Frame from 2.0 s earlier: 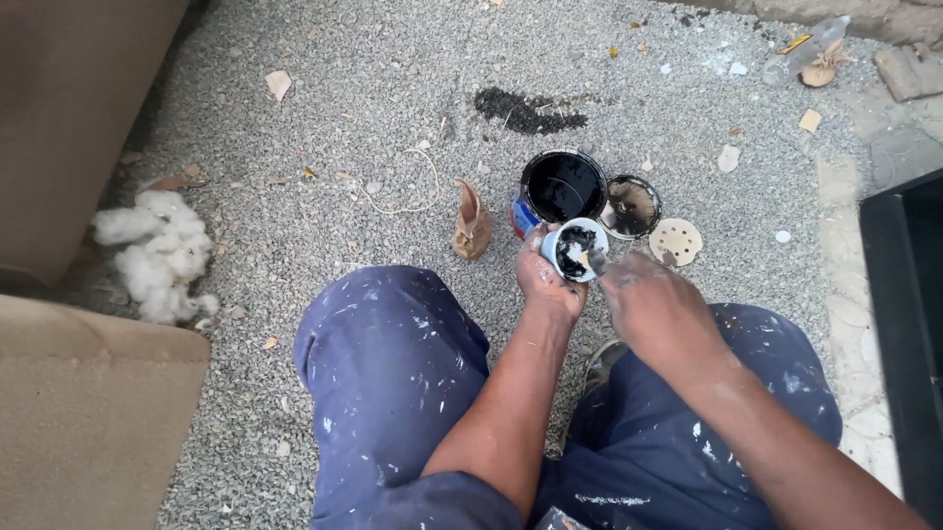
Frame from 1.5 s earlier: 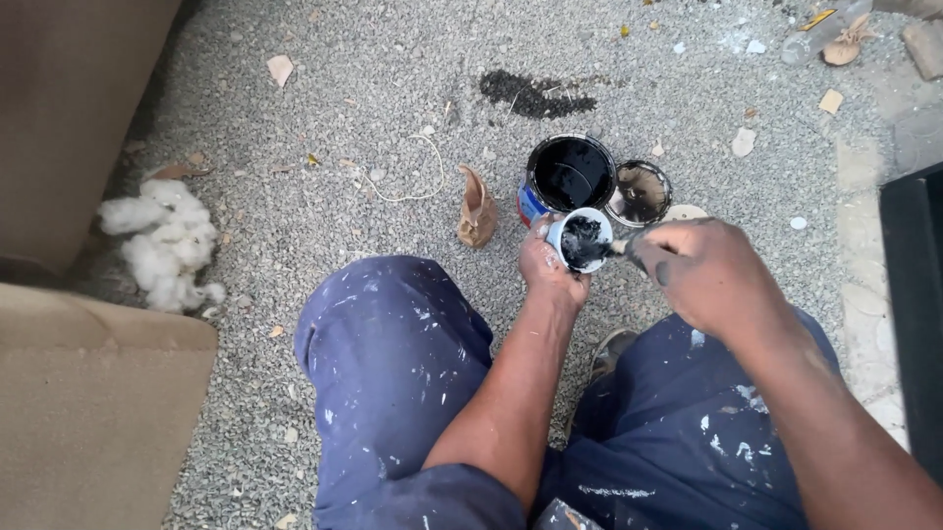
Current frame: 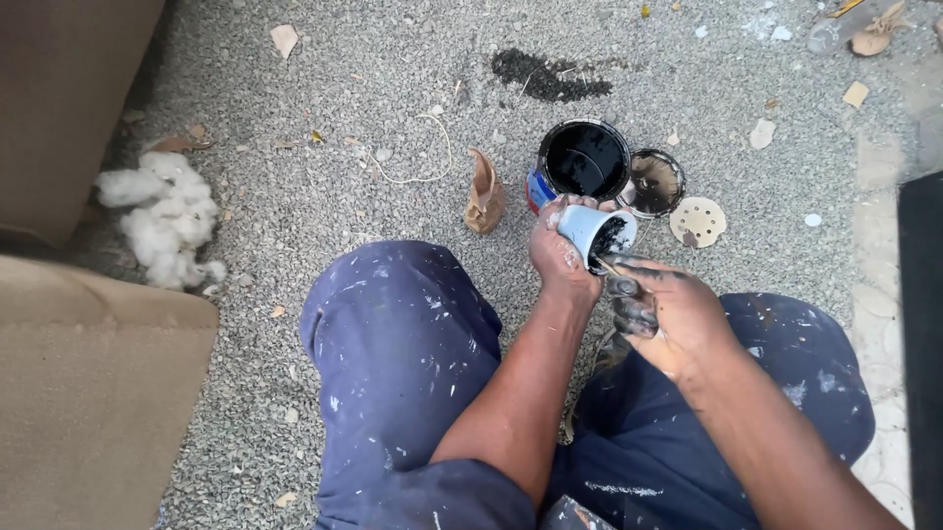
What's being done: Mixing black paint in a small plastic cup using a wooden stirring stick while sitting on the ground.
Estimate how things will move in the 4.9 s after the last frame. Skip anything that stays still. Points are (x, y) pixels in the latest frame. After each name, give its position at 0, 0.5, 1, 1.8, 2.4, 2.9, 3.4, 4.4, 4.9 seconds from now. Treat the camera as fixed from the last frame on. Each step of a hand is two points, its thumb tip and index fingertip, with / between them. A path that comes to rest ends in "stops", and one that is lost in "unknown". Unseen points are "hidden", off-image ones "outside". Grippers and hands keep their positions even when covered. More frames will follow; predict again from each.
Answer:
wooden stirring stick: (607, 266) (591, 259) (607, 239) (621, 249) (615, 237) (611, 226) (598, 257) (613, 238) (600, 246)
right hand: (622, 268)/(612, 265) (596, 266)/(609, 295) (626, 249)/(637, 260) (647, 262)/(685, 294) (646, 239)/(634, 234) (619, 244)/(626, 258) (620, 260)/(592, 281) (636, 249)/(632, 250) (638, 256)/(616, 273)

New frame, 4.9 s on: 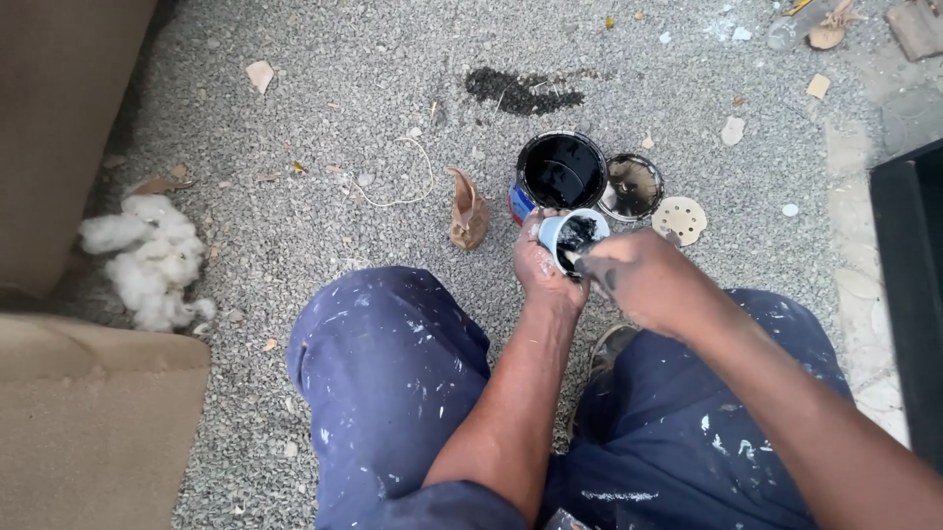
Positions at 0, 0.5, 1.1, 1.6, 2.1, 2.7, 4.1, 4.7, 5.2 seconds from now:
wooden stirring stick: (575, 259) (586, 257) (600, 255) (574, 273) (583, 267) (576, 275) (578, 279) (567, 271) (569, 283)
right hand: (612, 266)/(593, 284) (592, 239)/(604, 268) (611, 265)/(621, 292) (574, 266)/(569, 280) (592, 282)/(596, 287) (609, 286)/(585, 290) (597, 284)/(580, 279) (584, 276)/(607, 308) (578, 293)/(612, 319)

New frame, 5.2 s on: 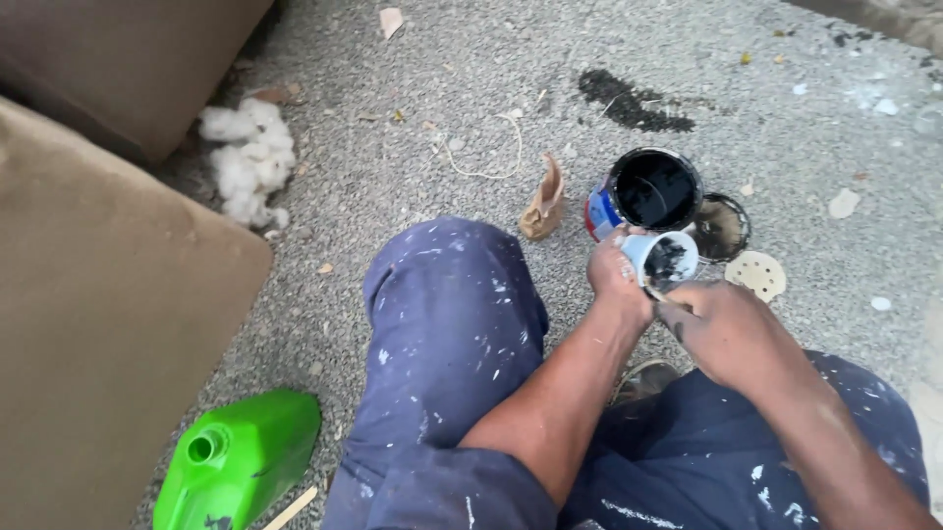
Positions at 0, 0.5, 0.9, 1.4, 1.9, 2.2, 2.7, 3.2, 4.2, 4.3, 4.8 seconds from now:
wooden stirring stick: (657, 293) (716, 269) (667, 292) (691, 267) (684, 295) (669, 293) (675, 276) (721, 258) (698, 285) (693, 287) (680, 287)
left hand: (630, 226)/(626, 231) (620, 223)/(634, 222) (629, 235)/(631, 241) (635, 222)/(645, 229) (649, 218)/(663, 231) (651, 216)/(664, 230) (640, 225)/(649, 233) (639, 220)/(647, 224) (645, 231)/(658, 238) stops
right hand: (662, 306)/(692, 341) (745, 285)/(775, 333) (692, 302)/(683, 331) (705, 298)/(697, 306) (688, 291)/(696, 315) (687, 317)/(679, 338) (691, 308)/(696, 332) (729, 284)/(730, 320) (714, 299)/(686, 311) (706, 298)/(690, 326) (679, 291)/(655, 300)

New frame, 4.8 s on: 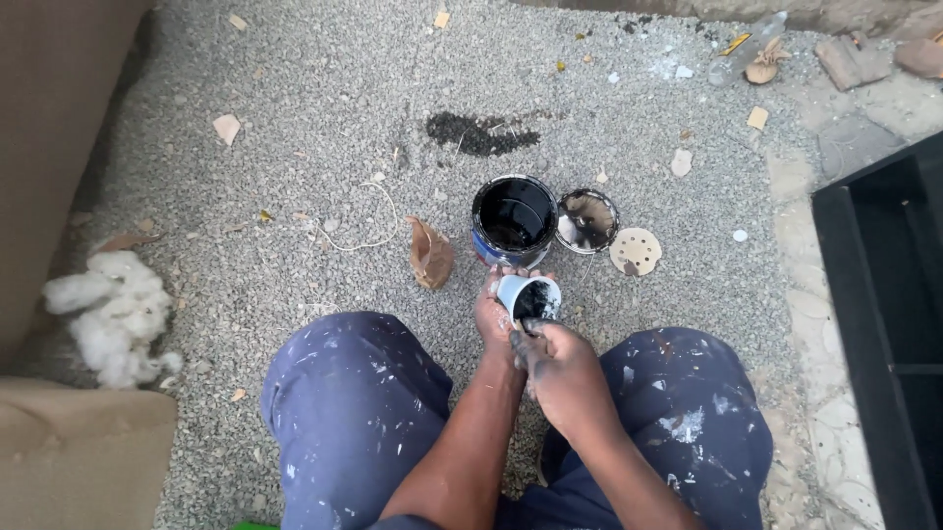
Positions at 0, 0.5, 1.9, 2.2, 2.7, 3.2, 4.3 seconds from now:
wooden stirring stick: (522, 325) (553, 309) (559, 304) (548, 298) (538, 317) (564, 302) (541, 330)
left hand: (496, 265)/(505, 274) (507, 273)/(500, 284) (500, 268)/(507, 273) (494, 259)/(510, 267) (491, 265)/(506, 278) (494, 252)/(525, 271) (488, 258)/(502, 275)
right hand: (518, 332)/(508, 343) (551, 341)/(559, 353) (603, 322)/(596, 350) (579, 323)/(577, 338) (543, 335)/(535, 341) (580, 320)/(573, 328) (549, 354)/(554, 360)

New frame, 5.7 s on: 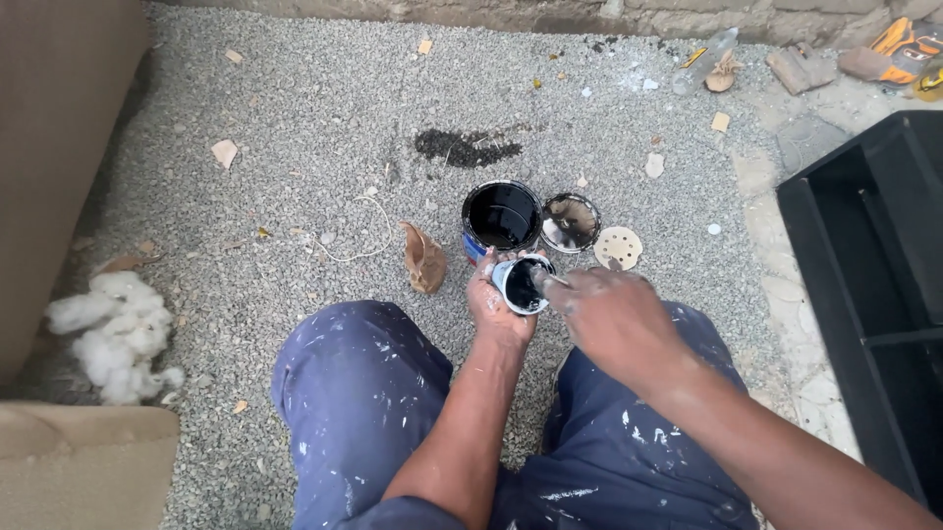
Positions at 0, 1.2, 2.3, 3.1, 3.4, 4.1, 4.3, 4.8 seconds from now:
wooden stirring stick: (551, 280) (538, 311) (533, 319) (530, 303) (539, 279) (536, 273) (530, 280) (525, 305)
right hand: (563, 296)/(559, 305) (545, 323)/(537, 322) (544, 333)/(553, 363) (550, 320)/(540, 337) (566, 289)/(569, 306) (553, 296)/(558, 300) (549, 304)/(551, 316) (534, 303)/(524, 305)

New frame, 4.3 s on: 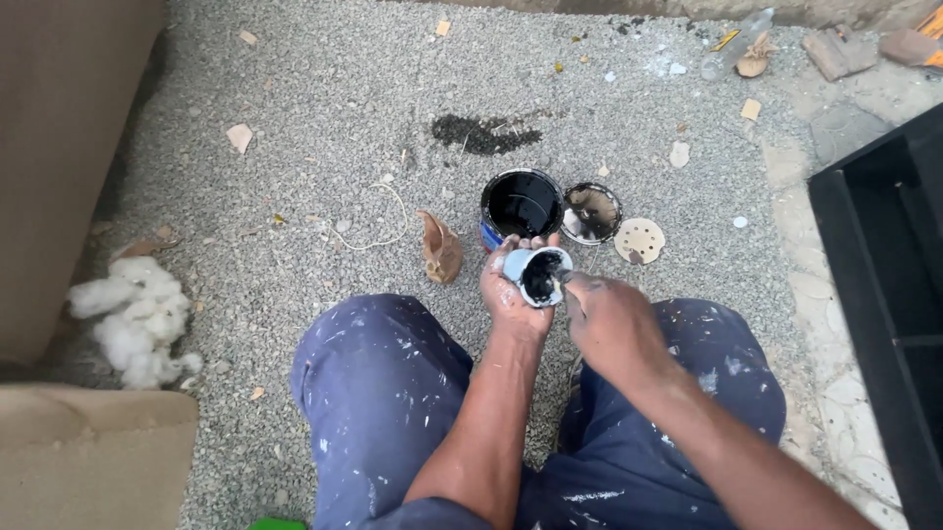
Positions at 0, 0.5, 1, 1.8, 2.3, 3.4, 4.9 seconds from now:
wooden stirring stick: (557, 274) (553, 301) (549, 303) (572, 276) (555, 281) (553, 292) (555, 296)
left hand: (510, 240)/(518, 241) (518, 236)/(527, 239) (518, 240)/(525, 240) (515, 240)/(520, 238) (529, 244)/(534, 243) (531, 242)/(535, 246) (512, 242)/(519, 254)
right hand: (577, 299)/(578, 312) (563, 299)/(552, 300) (560, 313)/(560, 331) (603, 287)/(615, 337) (568, 302)/(574, 327) (546, 304)/(566, 329) (578, 319)/(593, 348)

